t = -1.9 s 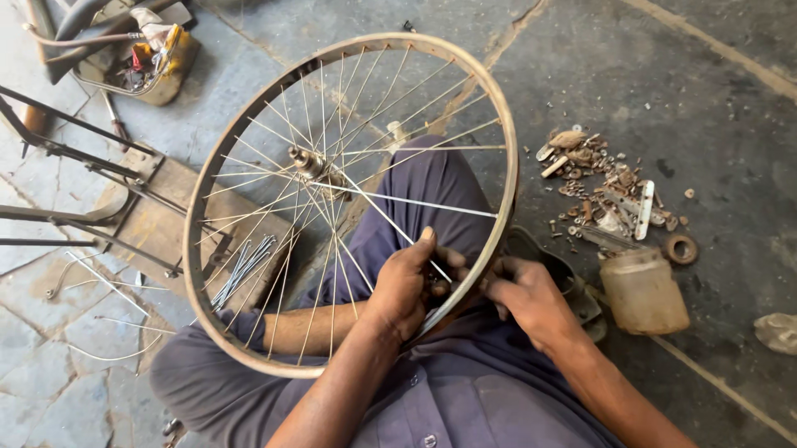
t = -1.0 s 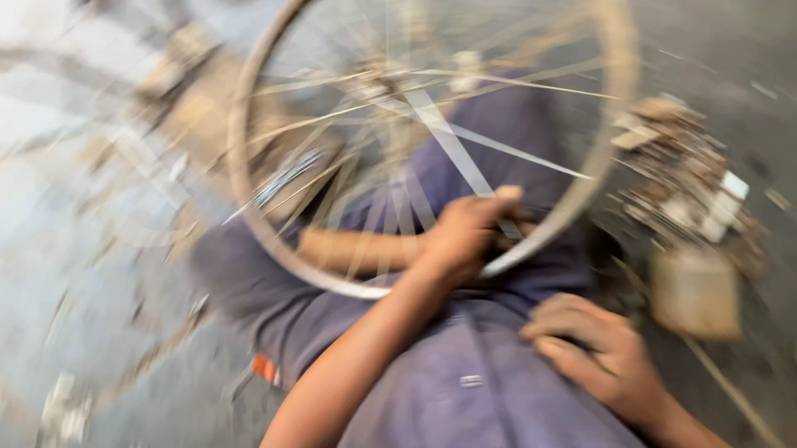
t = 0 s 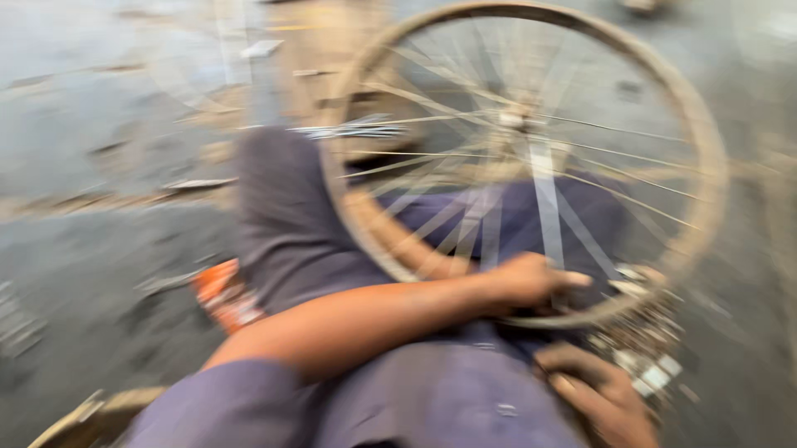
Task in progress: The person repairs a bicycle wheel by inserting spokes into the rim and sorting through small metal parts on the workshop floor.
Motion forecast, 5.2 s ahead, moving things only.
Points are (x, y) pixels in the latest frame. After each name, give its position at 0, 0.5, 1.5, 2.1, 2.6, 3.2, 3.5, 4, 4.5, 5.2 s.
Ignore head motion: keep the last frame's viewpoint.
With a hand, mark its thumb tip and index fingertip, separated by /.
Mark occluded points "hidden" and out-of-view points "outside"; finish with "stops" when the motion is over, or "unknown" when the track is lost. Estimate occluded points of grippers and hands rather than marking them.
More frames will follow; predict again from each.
spoked bicycle wheel: (523, 156) (490, 158) (486, 155) (487, 159) (494, 160) (503, 158) (501, 155) (489, 149) (499, 142) (523, 171)
shiny steel spoke: (548, 218) (546, 237) (560, 229) (570, 226) (579, 223) (587, 222) (584, 223) (562, 224) (552, 222) (552, 239)
left hand: (587, 282)/(570, 304) (574, 291)/(556, 310) (581, 288)/(556, 299) (578, 271)/(561, 299) (578, 272)/(560, 293) (578, 274)/(565, 295) (578, 274)/(562, 291) (578, 283)/(560, 288) (572, 291)/(553, 299) (571, 297)/(555, 308)
right hand: (562, 388)/(550, 368) (573, 350)/(579, 336) (594, 340)/(591, 333) (608, 331)/(603, 322) (595, 348)/(595, 346) (599, 353)/(600, 349) (586, 361)/(588, 358) (573, 347)/(574, 342) (569, 335)/(570, 328) (553, 335)/(558, 330)

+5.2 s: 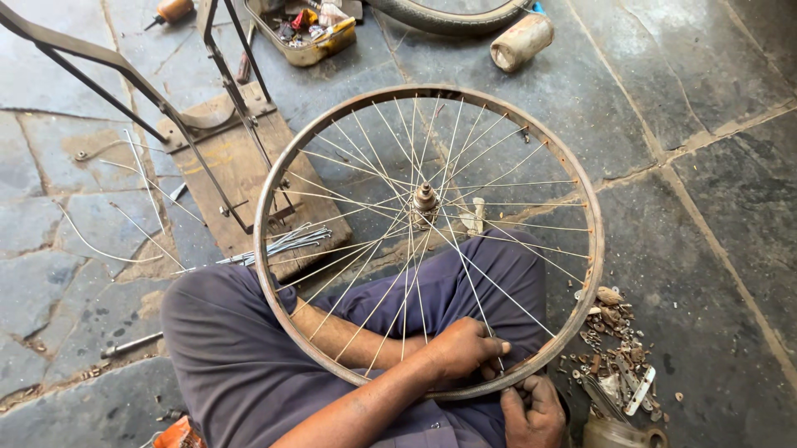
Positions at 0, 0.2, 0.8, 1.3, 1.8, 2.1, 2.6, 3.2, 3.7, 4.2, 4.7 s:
spoked bicycle wheel: (427, 234) (429, 231) (428, 234) (430, 237) (430, 238) (425, 236) (415, 226) (414, 221) (416, 221) (422, 223) (419, 231)
shiny steel spoke: (473, 291) (473, 289) (443, 293) (444, 301) (464, 307) (445, 301) (456, 298) (455, 290) (457, 281) (466, 280) (462, 286)
left hand: (507, 345)/(497, 360) (504, 340)/(503, 344) (445, 279)/(445, 259) (440, 319)/(447, 291) (466, 327)/(454, 296) (447, 330)/(435, 301) (466, 333)/(454, 304) (467, 333)/(460, 305) (482, 360)/(482, 347) (490, 340)/(489, 328) (493, 365)/(490, 357)
right hand: (506, 387)/(509, 381) (509, 385)/(513, 380) (506, 383)/(511, 383) (506, 383)/(508, 381) (505, 389)/(504, 380) (500, 390)/(502, 386) (501, 391)/(499, 384) (502, 385)/(506, 379) (503, 378)/(519, 347) (508, 372)/(517, 347) (501, 377)/(508, 352)

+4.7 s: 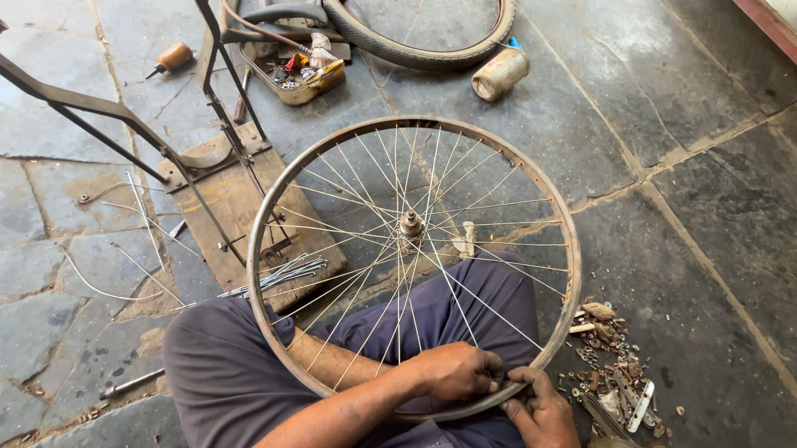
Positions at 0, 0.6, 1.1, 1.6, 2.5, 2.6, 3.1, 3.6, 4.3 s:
spoked bicycle wheel: (413, 259) (415, 258) (416, 258) (418, 259) (421, 255) (424, 251) (427, 245) (422, 243) (414, 237)
shiny steel spoke: (460, 311) (463, 312) (462, 312) (463, 310) (478, 299) (476, 290) (481, 287) (485, 282) (479, 289)
left hand: (496, 390)/(493, 382) (503, 387)/(503, 373) (501, 392)/(496, 382) (507, 405)/(500, 387) (501, 337)/(494, 311) (503, 335)/(496, 313) (501, 327)/(491, 291) (484, 293)/(462, 274) (482, 283)/(474, 283)
right hand: (507, 401)/(511, 375) (510, 399)/(514, 374) (508, 401)/(510, 369) (509, 398)/(525, 393) (463, 207)/(459, 201) (442, 203)/(439, 197) (452, 200)/(444, 189) (485, 238)/(491, 239) (511, 322)/(516, 316)

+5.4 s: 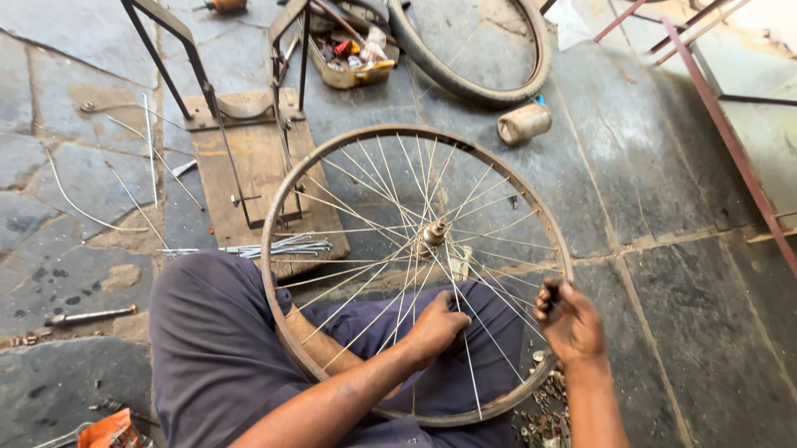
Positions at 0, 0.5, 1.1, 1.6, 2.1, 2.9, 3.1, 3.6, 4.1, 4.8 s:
spoked bicycle wheel: (421, 264) (428, 273) (451, 249) (431, 264) (418, 271) (399, 239) (382, 250) (370, 251) (382, 241) (376, 248)
shiny steel spoke: (463, 330) (465, 338) (417, 342) (401, 332) (402, 330) (371, 343) (347, 340) (347, 335) (351, 341) (354, 338)
left hand: (465, 319)/(462, 301) (466, 302)/(468, 294) (435, 301)/(442, 294) (427, 294)/(431, 289) (426, 300)/(429, 299) (402, 311)/(400, 310) (379, 307)/(383, 306) (372, 302)/(381, 297) (374, 317)/(385, 312) (377, 310)/(385, 305)
right hand: (567, 287)/(552, 282) (471, 271)/(477, 233) (470, 262)/(500, 227) (461, 262)/(481, 255) (452, 262)/(471, 252) (438, 252)/(448, 245) (432, 256)/(427, 245) (426, 258)/(437, 251) (446, 254)/(450, 247) (444, 231)/(447, 224)

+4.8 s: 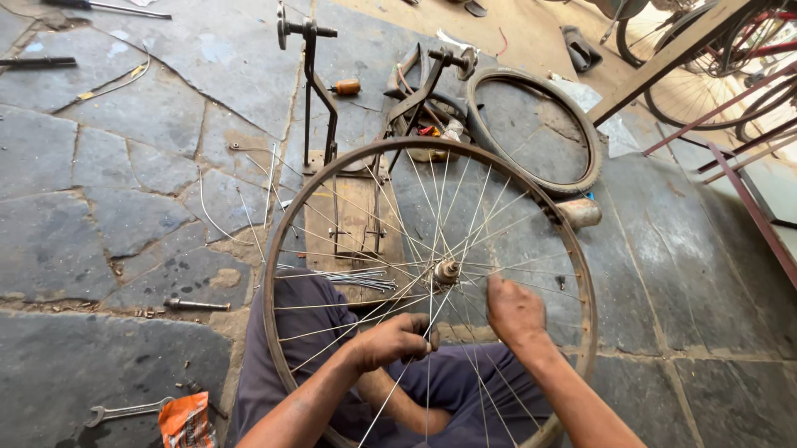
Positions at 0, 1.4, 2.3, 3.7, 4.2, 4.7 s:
spoked bicycle wheel: (433, 292) (426, 307) (431, 309) (418, 306) (423, 270) (426, 261)
shiny steel spoke: (403, 371) (412, 356) (417, 353) (384, 380) (420, 340) (434, 335)
left hand: (428, 348)/(434, 346) (423, 358)/(427, 356) (428, 355)/(431, 352) (412, 350)/(418, 344) (436, 305)/(437, 301) (445, 313)/(439, 320)
right hand: (492, 293)/(496, 286) (499, 286)/(498, 287) (462, 293)/(476, 290) (530, 310)/(543, 311) (557, 401)/(563, 402) (481, 396)/(482, 394)

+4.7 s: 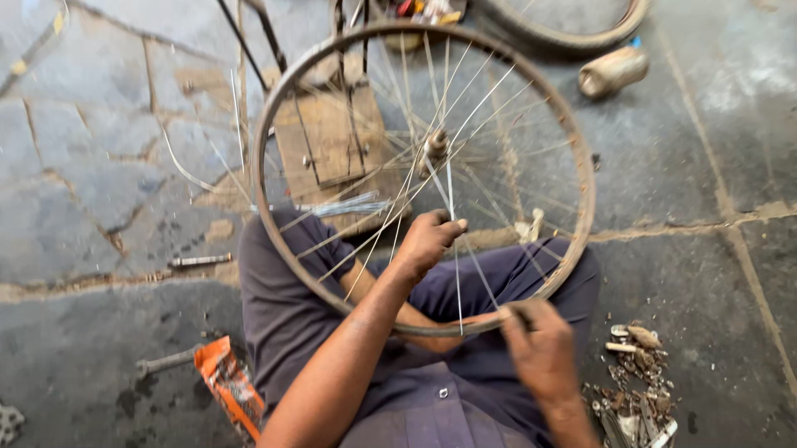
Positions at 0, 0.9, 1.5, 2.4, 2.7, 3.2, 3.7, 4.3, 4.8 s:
spoked bicycle wheel: (428, 172) (438, 147) (438, 150) (436, 147) (439, 151) (424, 140) stops
shiny steel spoke: (456, 249) (448, 227) (453, 223) (464, 206) (461, 201) (470, 213) (464, 210) (480, 219) (481, 218)
left hand: (464, 224)/(461, 231) (452, 230)/(446, 261) (458, 230)/(450, 260) (463, 223)/(458, 259) (449, 229)/(445, 217) (332, 250)/(328, 235) (342, 243)/(335, 227) stops
right hand: (505, 312)/(508, 308) (453, 329)/(464, 301) (457, 321)/(462, 299) (476, 327)/(479, 303) (503, 307)/(506, 300) (453, 296)/(442, 269) (431, 300)/(438, 270) (461, 294)/(461, 268) (463, 294)/(462, 267)

